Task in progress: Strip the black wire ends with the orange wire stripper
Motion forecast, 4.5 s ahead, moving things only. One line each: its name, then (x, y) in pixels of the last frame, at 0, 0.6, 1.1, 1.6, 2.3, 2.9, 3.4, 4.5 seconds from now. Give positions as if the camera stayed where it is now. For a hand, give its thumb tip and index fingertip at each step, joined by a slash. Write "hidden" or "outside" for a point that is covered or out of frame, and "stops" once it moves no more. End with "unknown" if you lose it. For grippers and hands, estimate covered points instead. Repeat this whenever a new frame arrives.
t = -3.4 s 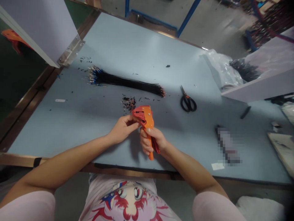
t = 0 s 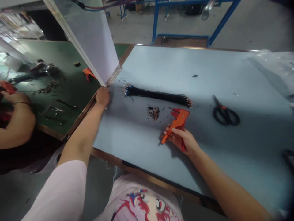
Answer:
orange wire stripper: (178, 123) (178, 123) (178, 123) (178, 122) (178, 122) (170, 129) stops
short black wire: hidden hidden hidden hidden (143, 104) (154, 118) stops
left hand: (107, 92)/(108, 92) (134, 103)/(134, 104) (119, 106)/(119, 106) (130, 102)/(130, 102) (143, 105)/(144, 105) (152, 119)/(154, 119) stops
right hand: (171, 129)/(171, 126) (172, 129)/(171, 126) (172, 129)/(170, 126) (172, 128)/(169, 125) (172, 129)/(170, 126) (164, 141)/(161, 138) (162, 140)/(162, 141) (162, 140)/(163, 142)

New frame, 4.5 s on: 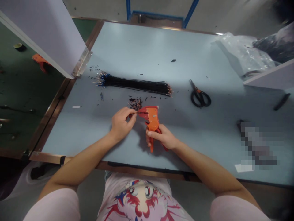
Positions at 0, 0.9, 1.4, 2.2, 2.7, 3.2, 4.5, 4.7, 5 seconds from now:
short black wire: (138, 112) (138, 113) (133, 110) (137, 113) (137, 114) (137, 114) (131, 110) (133, 110) (138, 117)
left hand: (135, 114)/(136, 115) (135, 115)/(136, 116) (132, 112)/(133, 113) (135, 115)/(136, 117) (135, 115)/(135, 118) (134, 116)/(135, 118) (128, 112)/(131, 112) (131, 113)/(133, 112) (135, 120)/(136, 119)
right hand: (146, 134)/(148, 135) (148, 130)/(153, 138) (149, 132)/(147, 133) (149, 130)/(150, 136) (149, 131)/(149, 136) (148, 129)/(154, 141) (156, 137)/(151, 130) (154, 135)/(149, 129) (155, 138)/(150, 126)

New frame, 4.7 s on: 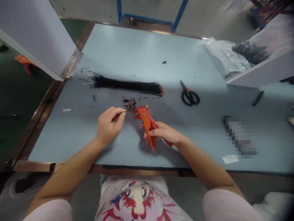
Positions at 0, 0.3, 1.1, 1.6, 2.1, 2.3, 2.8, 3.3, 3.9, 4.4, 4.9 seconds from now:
short black wire: (126, 111) (131, 119) (128, 122) (128, 122) (128, 122) (128, 122) (128, 121) (122, 109) (131, 113) stops
left hand: (124, 115)/(126, 113) (128, 121)/(130, 120) (126, 124)/(127, 127) (125, 126)/(126, 130) (124, 125)/(124, 131) (124, 126)/(123, 133) (124, 125)/(122, 131) (121, 112)/(123, 112) (130, 115)/(130, 115) stops
right hand: (147, 135)/(143, 129) (148, 138)/(144, 126) (149, 141)/(144, 138) (150, 142)/(142, 136) (149, 143)/(142, 137) (149, 143)/(143, 138) (148, 144)/(142, 141) (145, 132)/(141, 126) (146, 134)/(141, 134) (145, 132)/(143, 134) (145, 132)/(144, 135)

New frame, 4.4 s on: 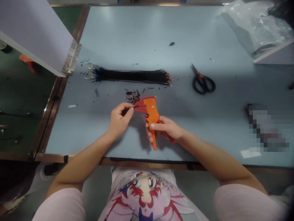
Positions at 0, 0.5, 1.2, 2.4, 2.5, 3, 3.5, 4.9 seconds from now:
short black wire: (135, 107) (135, 107) (134, 108) (130, 103) (132, 104) (135, 107) (135, 108) (129, 102)
left hand: (133, 108)/(134, 108) (132, 109)/(133, 109) (132, 110)/(133, 110) (128, 105)/(130, 104) (130, 106)/(132, 105) (133, 109)/(135, 110) (133, 110)/(134, 111) (128, 104)/(129, 103)
right hand: (150, 126)/(148, 127) (149, 125)/(149, 129) (148, 127)/(152, 133) (152, 124)/(149, 121) (151, 127)/(148, 124) (150, 129)/(147, 128) (149, 127)/(149, 131) (152, 122)/(149, 122)

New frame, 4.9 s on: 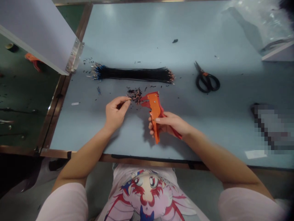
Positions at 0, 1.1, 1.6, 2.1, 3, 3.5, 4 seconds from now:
orange wire stripper: (155, 110) (156, 110) (154, 114) (156, 114) (156, 112) (166, 104) (157, 109)
short black wire: (131, 99) (132, 101) (136, 105) (137, 106) (136, 106) (125, 98) (128, 98)
left hand: (129, 101)/(131, 101) (130, 103)/(132, 101) (134, 107)/(136, 107) (135, 108)/(136, 108) (133, 109)/(136, 111) (124, 100)/(124, 100) (127, 101)/(128, 100)
right hand: (154, 120)/(151, 120) (152, 123)/(150, 119) (152, 128)/(149, 126) (152, 126)/(150, 127) (151, 123)/(158, 132) (161, 112)/(160, 115) (153, 122)/(152, 119)

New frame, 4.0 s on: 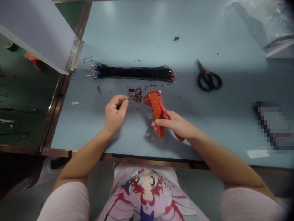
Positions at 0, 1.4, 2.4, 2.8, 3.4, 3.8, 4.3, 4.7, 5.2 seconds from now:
orange wire stripper: (158, 109) (157, 115) (157, 116) (158, 112) (159, 107) (157, 110) (158, 109) (156, 110) (155, 112)
short black wire: (129, 98) (146, 116) (145, 118) (145, 113) (147, 116) (149, 118) (127, 97) (131, 99) (134, 102)
left hand: (127, 101)/(128, 100) (149, 117)/(148, 116) (149, 119)/(149, 118) (147, 115)/(146, 115) (147, 117)/(147, 116) (149, 120)/(148, 120) (127, 100)/(127, 98) (129, 101)/(130, 101) (132, 104)/(133, 105)
right hand: (154, 122)/(152, 119) (158, 127)/(151, 127) (153, 128)/(156, 132) (153, 119)/(157, 128) (151, 122)/(150, 114) (150, 125)/(148, 120) (153, 124)/(151, 119) (151, 124)/(149, 120) (150, 126)/(148, 122)

